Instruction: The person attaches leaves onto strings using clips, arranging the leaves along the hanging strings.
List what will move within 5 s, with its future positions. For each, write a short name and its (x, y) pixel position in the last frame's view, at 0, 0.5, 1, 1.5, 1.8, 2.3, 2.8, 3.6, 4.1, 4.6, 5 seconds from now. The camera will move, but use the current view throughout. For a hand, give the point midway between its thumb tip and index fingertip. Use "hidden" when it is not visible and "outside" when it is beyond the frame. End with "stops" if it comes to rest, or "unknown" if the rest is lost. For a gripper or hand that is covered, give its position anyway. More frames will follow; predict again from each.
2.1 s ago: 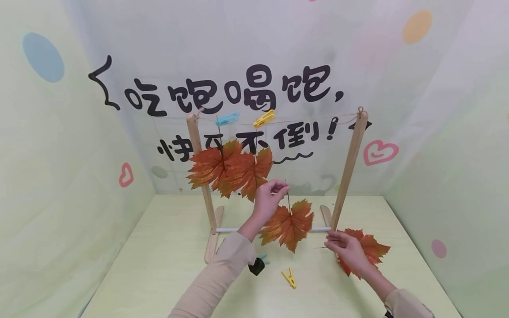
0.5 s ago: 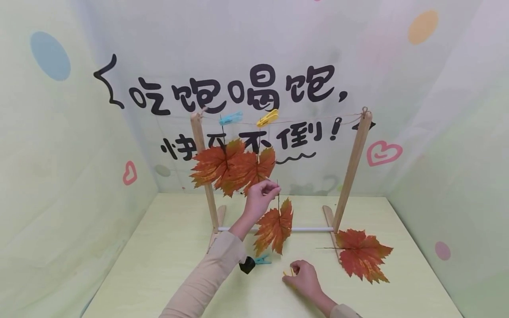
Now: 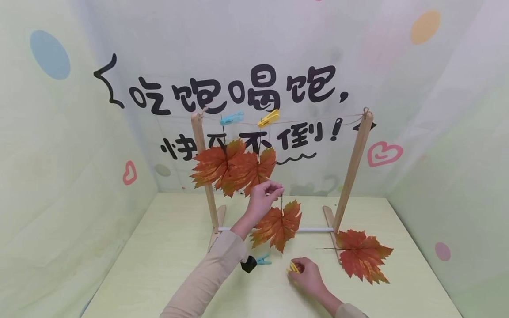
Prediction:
red-orange maple leaf: (278, 225) (285, 217) (287, 218) (285, 214) (287, 205) (285, 197) (291, 185) (295, 174) stops
yellow clothespin: (293, 268) (301, 256) (311, 237) (317, 210) (320, 202) (325, 182) (326, 169) (318, 136) (318, 120) (312, 113) (307, 115)
left hand: (274, 188) (279, 183) (283, 182) (287, 170) (289, 160) (288, 152) (289, 142) (290, 130) stops
right hand: (281, 266) (289, 254) (299, 238) (306, 210) (308, 202) (314, 182) (315, 167) (311, 134) (313, 118) (309, 110) (304, 112)

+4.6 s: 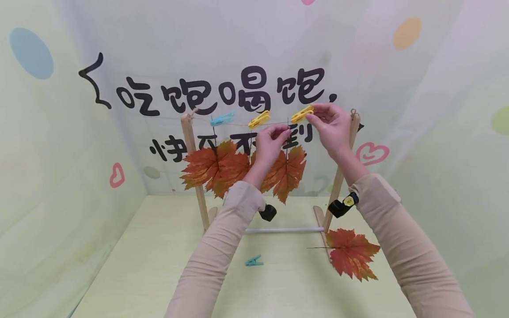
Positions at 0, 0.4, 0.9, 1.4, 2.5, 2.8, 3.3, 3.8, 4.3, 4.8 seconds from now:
left hand: (281, 129) (280, 130) (280, 130) (279, 132) (294, 155) (298, 168) (301, 195) (302, 221) (301, 241) (305, 251)
right hand: (299, 112) (293, 113) (291, 114) (295, 116) (319, 157) (324, 174) (328, 198) (338, 213) (340, 219) (341, 223)

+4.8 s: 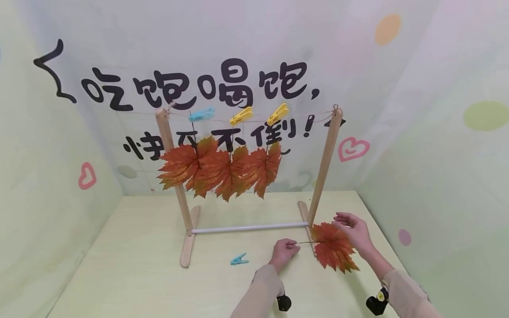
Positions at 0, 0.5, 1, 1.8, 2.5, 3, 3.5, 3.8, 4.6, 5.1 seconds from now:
red-orange maple leaf: (333, 246) (333, 249) (312, 250) (296, 250) (266, 243) (240, 234) (224, 233) (220, 233) (216, 236) (213, 240)
left hand: (290, 246) (288, 246) (270, 226) (266, 221) (253, 210) (234, 206) (216, 205) (212, 207) (209, 212) (210, 212)
right hand: (324, 217) (325, 221) (319, 220) (316, 222) (303, 227) (272, 242) (245, 250) (238, 255) (237, 259) (243, 259)

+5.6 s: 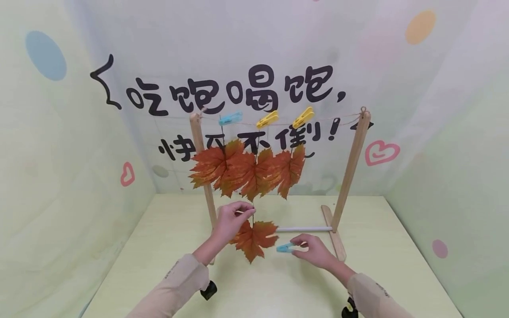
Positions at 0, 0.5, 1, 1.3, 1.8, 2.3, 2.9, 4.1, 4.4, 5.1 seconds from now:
red-orange maple leaf: (254, 238) (277, 238) (303, 221) (315, 208) (321, 190) (326, 171) (328, 165) (326, 161) (325, 160) (320, 160)
light blue clothespin: (286, 248) (305, 230) (336, 200) (349, 181) (358, 166) (362, 152) (358, 129) (338, 113) stops
left hand: (246, 210) (270, 206) (298, 190) (309, 176) (317, 153) (320, 131) (322, 124) stops
right hand: (281, 246) (305, 228) (333, 199) (347, 181) (357, 165) (360, 150) (354, 126) (336, 109) stops

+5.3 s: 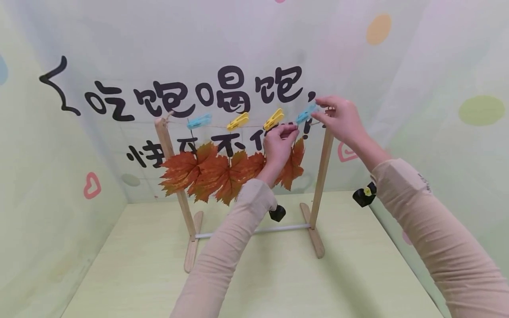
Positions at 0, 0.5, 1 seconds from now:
left hand: (289, 128) (285, 136) (259, 160)
right hand: (304, 108) (312, 122) (321, 157)

